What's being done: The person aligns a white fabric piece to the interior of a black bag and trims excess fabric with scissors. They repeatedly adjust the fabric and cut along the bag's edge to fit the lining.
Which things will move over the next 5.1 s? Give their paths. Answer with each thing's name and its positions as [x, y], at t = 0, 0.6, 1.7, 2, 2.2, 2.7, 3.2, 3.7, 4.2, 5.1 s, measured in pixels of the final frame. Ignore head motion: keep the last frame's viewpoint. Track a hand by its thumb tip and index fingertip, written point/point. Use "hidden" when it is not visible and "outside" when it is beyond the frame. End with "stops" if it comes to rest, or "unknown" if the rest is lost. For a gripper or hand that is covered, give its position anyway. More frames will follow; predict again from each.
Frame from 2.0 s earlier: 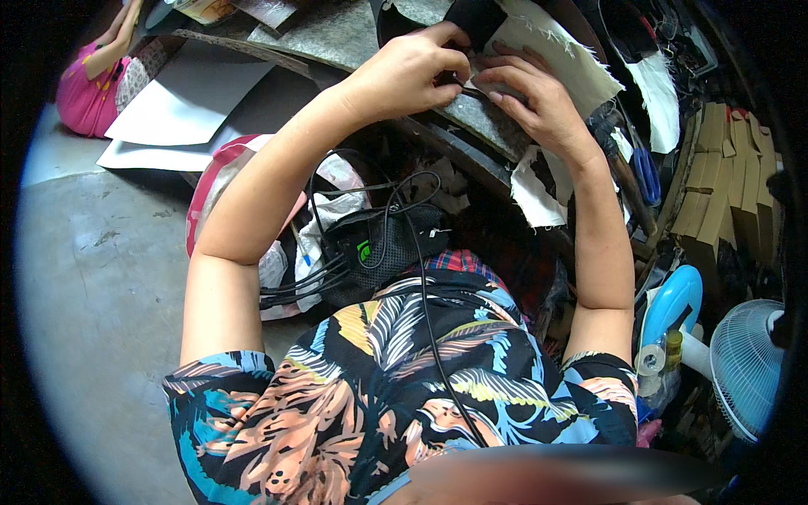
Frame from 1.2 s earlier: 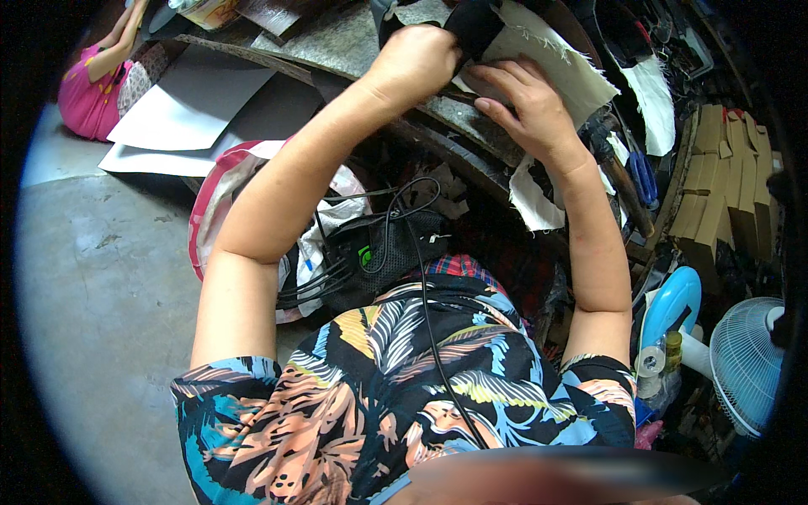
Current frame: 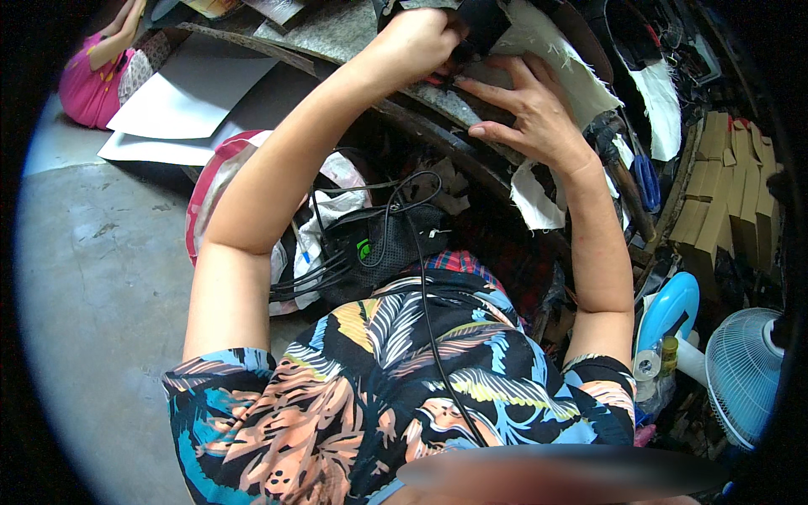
black bag with red trim: [480, 23] [448, 35] [455, 8] [455, 30] [439, 29] [449, 31] [474, 11] outside [473, 4] outside
white fabric lining: [561, 63] [562, 62] [518, 98] [512, 110] [504, 108] [498, 110] [507, 100] [524, 115] stops
left hand: [461, 41]/[453, 41] [471, 103]/[476, 87] [478, 76]/[467, 57] [460, 97]/[469, 80] [450, 102]/[463, 85] [438, 90]/[432, 58] [452, 71]/[434, 57] [512, 89]/[524, 16] [519, 98]/[532, 43] [514, 52]/[519, 30]
right hand: [471, 131]/[462, 83] [492, 116]/[486, 94] [526, 34]/[525, 25] [526, 53]/[532, 44] [527, 54]/[532, 42] [530, 57]/[534, 43] [538, 45]/[552, 25] [535, 42]/[551, 33] [552, 53]/[563, 59] [555, 60]/[541, 48]

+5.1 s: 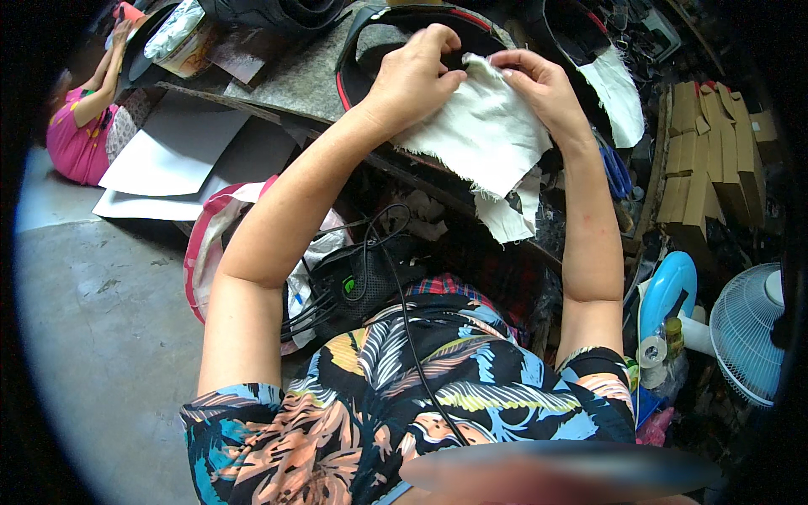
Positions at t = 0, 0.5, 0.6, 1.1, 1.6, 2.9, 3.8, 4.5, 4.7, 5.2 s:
black bag with red trim: [398, 32] [415, 38] [415, 39] [419, 35] [430, 41] [414, 41] [406, 39] [405, 32] [415, 37] [413, 42]
white fabric lining: [482, 131] [483, 134] [483, 134] [481, 135] [492, 145] [470, 159] stops
left hand: [461, 75]/[461, 52] [461, 81]/[459, 72] [462, 79]/[460, 68] [458, 75]/[456, 68] [463, 105]/[464, 96] [484, 97]/[461, 75] [470, 71]/[456, 66] [478, 66]/[466, 63] [476, 98]/[463, 74] [467, 86]/[459, 70]
right hand: [502, 73]/[487, 64] [504, 82]/[489, 66] [501, 84]/[488, 68] [492, 75]/[490, 69] [497, 69]/[497, 67] [496, 71]/[500, 51] [480, 73]/[481, 63] [487, 64]/[481, 56] [482, 86]/[484, 73] [473, 91]/[480, 77]

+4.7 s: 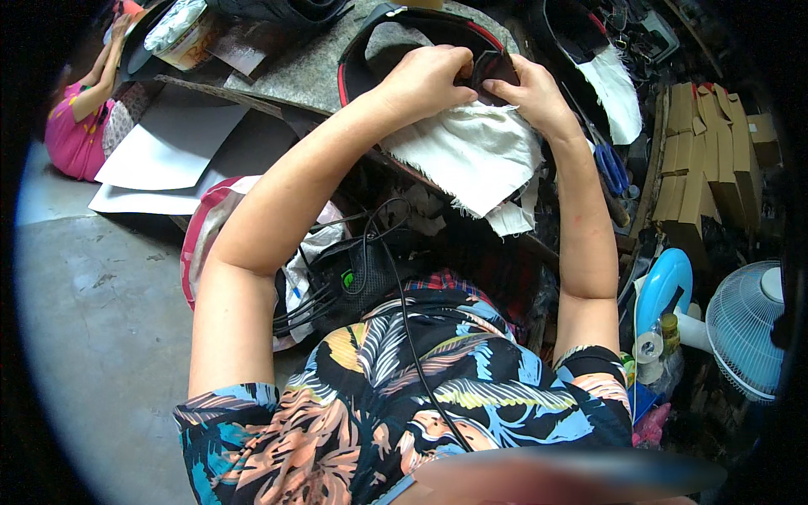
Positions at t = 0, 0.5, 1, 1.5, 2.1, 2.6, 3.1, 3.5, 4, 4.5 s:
black bag with red trim: [417, 33] [415, 37] [415, 36] [420, 36] [428, 72] [417, 126] stops
white fabric lining: [472, 154] [472, 154] [472, 154] [472, 154] [474, 149] [491, 160] stops
blue-handled scissors: [607, 159] [607, 159] [607, 159] [607, 159] [605, 157] [619, 151] [557, 163] [550, 163] [541, 166] [554, 164]
left hand: [476, 94]/[463, 70] [467, 82]/[459, 66] [460, 85]/[458, 72] [458, 80]/[459, 69] [420, 9]/[433, 1] [448, 61]/[475, 64] [480, 93]/[477, 87] [484, 85]/[493, 79] [486, 87]/[495, 80] [477, 88]/[488, 86]
right hand: [482, 82]/[484, 70] [473, 87]/[480, 74] [472, 90]/[486, 70] [487, 79]/[501, 52] [612, 154]/[620, 141] [624, 168]/[621, 154] [568, 194]/[591, 170] [545, 193]/[584, 186] [541, 185]/[574, 183] [544, 174]/[567, 183]

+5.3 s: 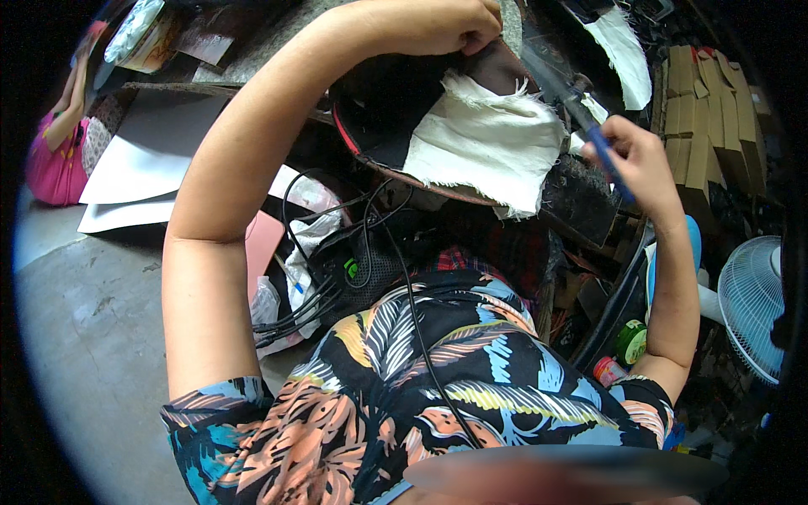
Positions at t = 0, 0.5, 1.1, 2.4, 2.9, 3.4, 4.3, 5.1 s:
black bag with red trim: [391, 101] [391, 135] [394, 114] [386, 110] [383, 117] [388, 118] [365, 54] [367, 49]
white fabric lining: [487, 141] [489, 145] [472, 145] [465, 141] [466, 146] [475, 142] stops
blue-handled scissors: [583, 119] [614, 124] stops
left hand: [460, 46]/[461, 48] [483, 84]/[449, 64] [446, 58]/[441, 57] [448, 52]/[444, 48] [435, 42]/[449, 47] [450, 48]/[442, 48] [477, 72]/[446, 51] [478, 66]/[449, 48]
right hand: [584, 145]/[600, 145] [610, 87]/[618, 77] [468, 69]/[496, 41] [460, 68]/[487, 35] [468, 65]/[454, 27] [457, 45]/[471, 21] [497, 85]/[517, 77] [496, 68]/[518, 42]

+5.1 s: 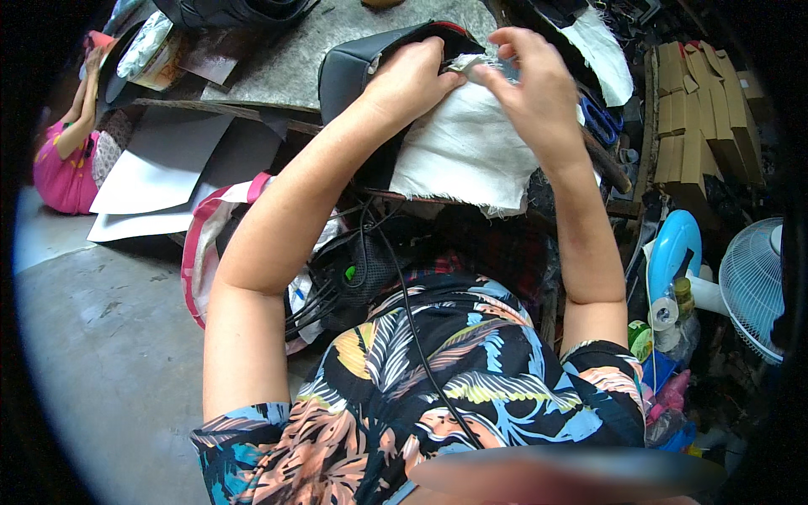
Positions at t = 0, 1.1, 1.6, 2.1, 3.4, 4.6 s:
white fabric lining: [465, 144] [461, 141] [460, 145] [462, 141] [472, 128] [476, 137]
left hand: [463, 76]/[435, 60] [449, 58]/[438, 65] [443, 62]/[439, 60] [455, 60]/[448, 51] [462, 51]/[440, 36] [465, 57]/[446, 38]
right hand: [478, 75]/[496, 48] [470, 70]/[476, 58] [467, 58]/[471, 53] [471, 49]/[480, 49] [475, 45]/[480, 34] [481, 50]/[480, 42]

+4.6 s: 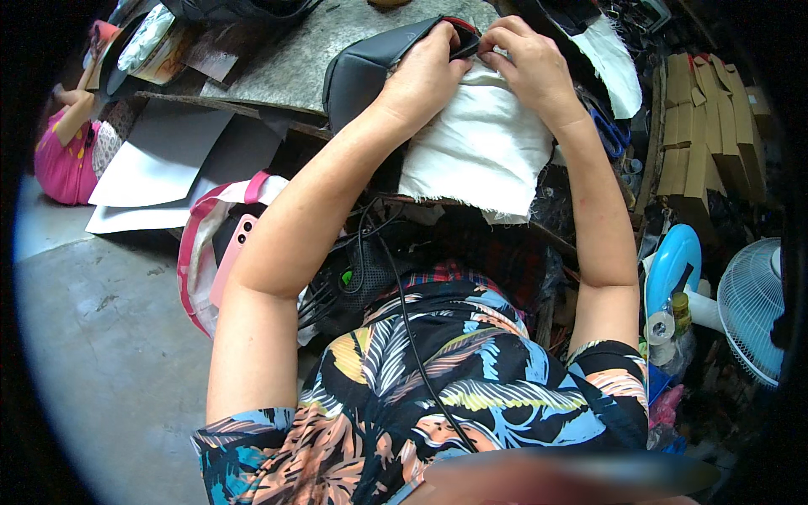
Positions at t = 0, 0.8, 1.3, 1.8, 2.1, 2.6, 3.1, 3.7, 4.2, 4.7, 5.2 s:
black bag with red trim: [369, 68] [368, 70] [368, 72] [369, 73] [369, 74] [360, 64] [392, 129] [398, 112] [400, 115] [399, 110] [393, 110]
white fabric lining: [480, 144] [476, 147] [479, 149] [480, 149] [475, 150] [473, 146] [479, 135] [435, 119] [475, 137] stops
blue-handled scissors: [611, 131] [611, 131] [611, 131] [611, 131] [611, 131] [611, 131] [611, 131] [611, 131] [604, 124] [612, 117] [596, 115]
left hand: [473, 62]/[454, 40] [473, 64]/[454, 42] [475, 67]/[455, 42] [477, 69]/[458, 42] [472, 68]/[460, 44] [461, 62]/[472, 42] [455, 67]/[444, 52] [441, 45]/[437, 46] [440, 59]/[449, 49] [427, 54]/[442, 55] [423, 52]/[440, 56]
right hand: [489, 54]/[489, 46] [484, 67]/[482, 51] [491, 60]/[479, 45] [488, 53]/[485, 47] [489, 44]/[493, 36] [479, 60]/[486, 43] [491, 78]/[511, 64] [462, 160]/[463, 148] [611, 134]/[621, 118] [617, 131]/[610, 120] [596, 105]/[604, 93]

